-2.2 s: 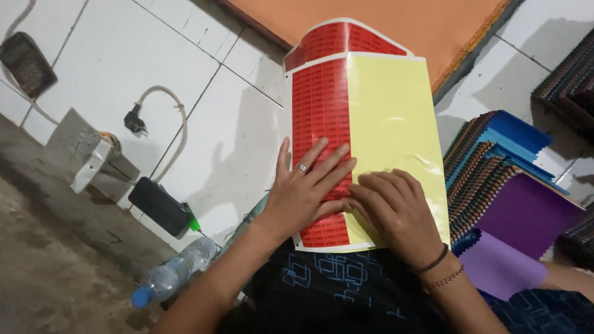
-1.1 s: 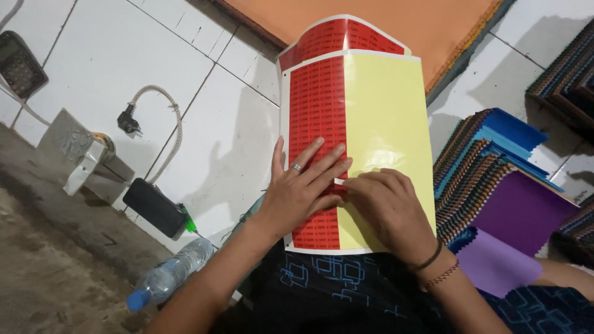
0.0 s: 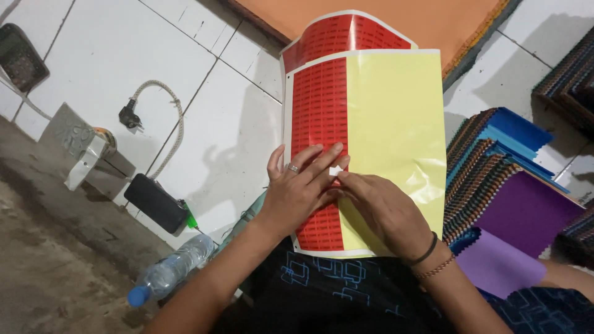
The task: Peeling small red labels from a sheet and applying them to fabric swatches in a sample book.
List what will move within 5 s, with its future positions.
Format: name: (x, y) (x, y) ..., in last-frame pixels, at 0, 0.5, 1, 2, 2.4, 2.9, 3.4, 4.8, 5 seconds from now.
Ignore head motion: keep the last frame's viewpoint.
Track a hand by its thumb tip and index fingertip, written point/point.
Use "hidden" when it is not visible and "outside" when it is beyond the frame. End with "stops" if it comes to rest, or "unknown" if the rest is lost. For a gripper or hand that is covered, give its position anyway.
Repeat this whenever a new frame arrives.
red and yellow label sheet: (366, 153) (358, 157) (363, 157) (362, 158) (359, 159) (361, 157) (360, 160) (384, 157) (384, 157)
open fabric swatch book: (505, 199) (505, 199) (505, 199) (505, 199) (505, 199) (505, 199) (505, 199) (532, 203) (534, 202)
small red label: hidden hidden hidden hidden hidden (331, 151) (335, 165) (538, 175) (539, 176)
left hand: (345, 192)/(341, 167) (345, 195)/(347, 158) (342, 190)/(338, 168) (337, 187)/(333, 174) (342, 194)/(336, 169) (339, 186)/(337, 172) (344, 195)/(343, 170) (542, 163)/(542, 160) (542, 162)/(544, 159)
right hand: (346, 194)/(335, 171) (358, 196)/(365, 165) (345, 186)/(334, 158) (338, 185)/(320, 158) (339, 185)/(327, 152) (347, 185)/(332, 154) (344, 196)/(340, 166) (554, 179)/(546, 179) (558, 180)/(546, 180)

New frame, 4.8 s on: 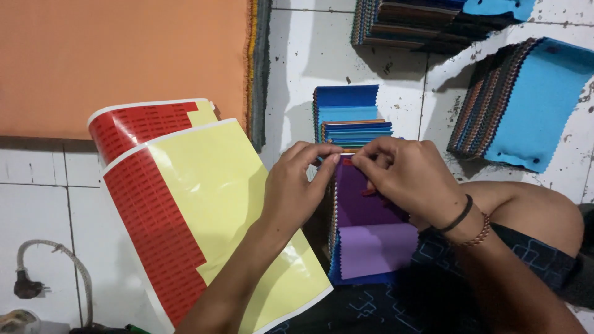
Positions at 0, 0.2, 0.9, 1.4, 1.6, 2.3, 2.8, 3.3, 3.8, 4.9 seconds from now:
small red label: hidden hidden hidden hidden (368, 174) (347, 163) hidden hidden hidden hidden
small red label: hidden hidden hidden hidden hidden hidden hidden (358, 177) (347, 166) hidden
left hand: (336, 156)/(340, 148) (334, 156)/(339, 148) (341, 168)/(345, 152) (348, 180)/(350, 179) (350, 191)/(344, 189) (346, 183)/(342, 168) (347, 181)/(346, 162) (353, 199)/(345, 194) (346, 189)/(340, 176) (345, 190)/(342, 175)
right hand: (359, 160)/(359, 159) (361, 161)/(359, 161) (360, 168)/(362, 165) (375, 180)/(370, 170) (377, 178)/(384, 157) (351, 165)/(360, 152) (363, 179)/(371, 164) (361, 180)/(371, 148) (355, 162)/(358, 146) (377, 183)/(385, 160)

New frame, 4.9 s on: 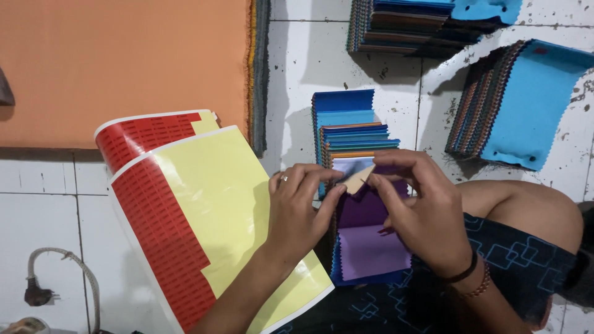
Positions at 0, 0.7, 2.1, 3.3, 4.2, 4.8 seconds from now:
red and yellow label sheet: (215, 228) (215, 228) (215, 228) (215, 228) (215, 228) (233, 219)
open fabric swatch book: (362, 188) (362, 189) (363, 189) (363, 190) (362, 187) (356, 176)
left hand: (342, 188)/(338, 174) (343, 186)/(334, 173) (357, 201)/(345, 198) (346, 169)/(340, 163) (355, 288)/(355, 284) (212, 285)/(169, 242)
right hand: (371, 180)/(378, 158) (355, 165)/(358, 148) (364, 179)/(371, 142) (361, 173)/(364, 145) (407, 276)/(403, 269) (295, 290)/(281, 269)

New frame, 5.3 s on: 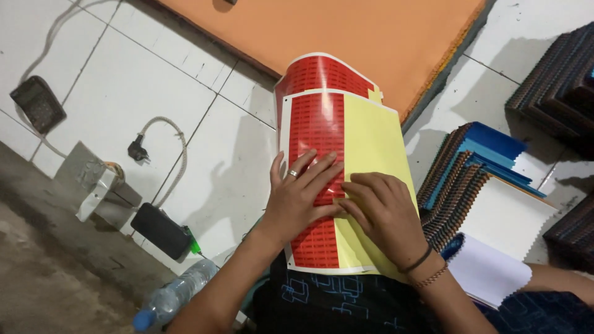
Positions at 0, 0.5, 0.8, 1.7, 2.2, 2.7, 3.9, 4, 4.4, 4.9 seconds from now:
red and yellow label sheet: (345, 183) (343, 187) (351, 185) (349, 188) (354, 188) (352, 193) (340, 186) stops
open fabric swatch book: (483, 208) (483, 208) (483, 208) (483, 208) (483, 208) (483, 208) (484, 221) stops
small red label: hidden hidden hidden hidden hidden (326, 172) (513, 192) (509, 188) (509, 184) (504, 186)
left hand: (341, 211)/(343, 164) (338, 206)/(339, 167) (338, 197)/(338, 169) (341, 197)/(338, 174) (337, 194)/(328, 180) (334, 192)/(330, 176) (511, 183)/(516, 172) (511, 178)/(514, 171) (510, 175)/(511, 170) (510, 184)/(519, 169)
right hand: (342, 203)/(343, 185) (342, 205)/(341, 197) (348, 197)/(346, 178) (347, 200)/(342, 176) (340, 196)/(329, 174) (341, 194)/(328, 171) (524, 196)/(519, 195) (523, 191)/(518, 190) stops

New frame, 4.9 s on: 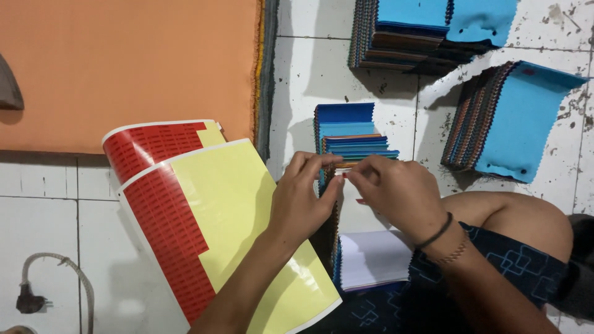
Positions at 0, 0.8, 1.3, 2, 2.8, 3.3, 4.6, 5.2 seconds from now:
left hand: (338, 180)/(340, 161) (348, 200)/(341, 195) (344, 197)/(342, 177) (339, 194)/(343, 193) (345, 201)/(338, 175) (347, 202)/(341, 167) (348, 205)/(347, 200) (346, 191)/(339, 181)
right hand: (357, 174)/(362, 169) (362, 181)/(363, 159) (356, 176)/(357, 159) (375, 191)/(387, 159) (356, 174)/(360, 150) (358, 180)/(366, 151) (355, 175)/(353, 139) (362, 185)/(361, 155)

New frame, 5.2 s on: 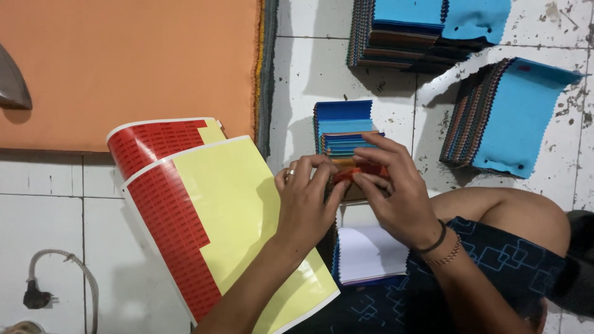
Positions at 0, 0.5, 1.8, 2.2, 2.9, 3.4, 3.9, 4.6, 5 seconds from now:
red and yellow label sheet: (226, 232) (226, 232) (240, 237) (236, 236) (238, 244) (236, 246) (240, 246) stops
open fabric swatch book: (363, 195) (368, 199) (325, 201) stops
small red label: hidden hidden hidden hidden (174, 249) (184, 241) hidden hidden hidden
left hand: (343, 185)/(336, 174) (355, 182)/(348, 173) (204, 259)/(180, 222) (204, 262)/(178, 227) (192, 260)/(177, 242) (194, 266)/(176, 241) (196, 264)/(176, 245) (192, 258)/(179, 241) (191, 256)/(180, 242)
right hand: (359, 178)/(357, 147) (433, 179)/(425, 161) (193, 262)/(185, 245) (192, 261)/(186, 256) (196, 257)/(174, 255) (211, 256)/(185, 248) (190, 262)/(168, 263) (190, 264)/(158, 253) (178, 271)/(135, 264)

